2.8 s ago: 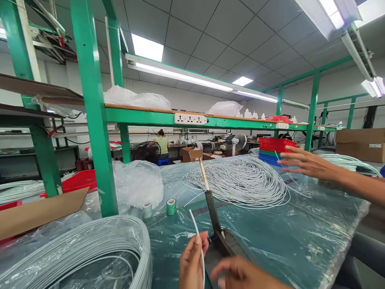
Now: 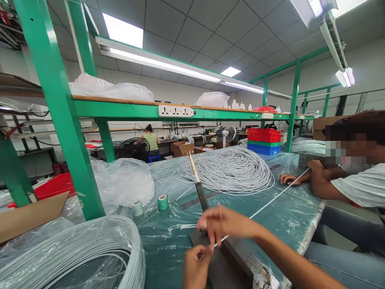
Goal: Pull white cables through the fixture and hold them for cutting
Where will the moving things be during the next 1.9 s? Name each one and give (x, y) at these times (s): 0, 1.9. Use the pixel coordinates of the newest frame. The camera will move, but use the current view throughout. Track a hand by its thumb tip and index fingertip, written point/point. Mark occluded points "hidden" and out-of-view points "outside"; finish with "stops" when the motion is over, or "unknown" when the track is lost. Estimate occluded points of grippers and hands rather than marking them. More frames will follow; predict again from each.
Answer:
white cable: (256, 214) (262, 208)
cutter lever with wooden handle: (199, 187) (246, 233)
right hand: (205, 222)/(201, 227) (295, 279)/(272, 261)

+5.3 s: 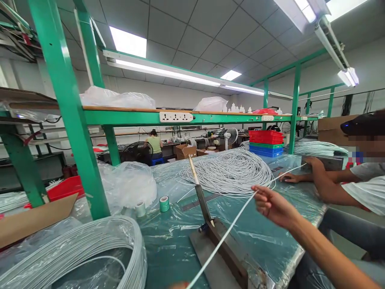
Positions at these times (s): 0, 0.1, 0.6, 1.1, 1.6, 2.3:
white cable: (244, 209) (231, 213) (251, 216) (254, 212) (257, 208) (245, 220)
cutter lever with wooden handle: (199, 189) (199, 189) (199, 189) (199, 189) (198, 188) (230, 214)
right hand: (254, 187)/(255, 189) (225, 214)/(223, 219) unknown

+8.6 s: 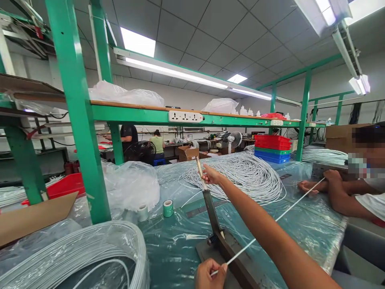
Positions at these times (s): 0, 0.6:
white cable: (277, 219) (271, 228)
cutter lever with wooden handle: (206, 193) (227, 200)
right hand: (204, 163)/(200, 173) (237, 169)/(230, 178)

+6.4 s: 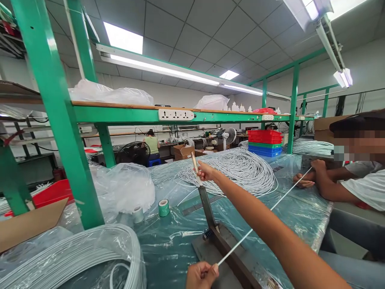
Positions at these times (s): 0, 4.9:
white cable: (271, 210) (265, 226)
right hand: (198, 159)/(193, 170) (210, 242)/(211, 272)

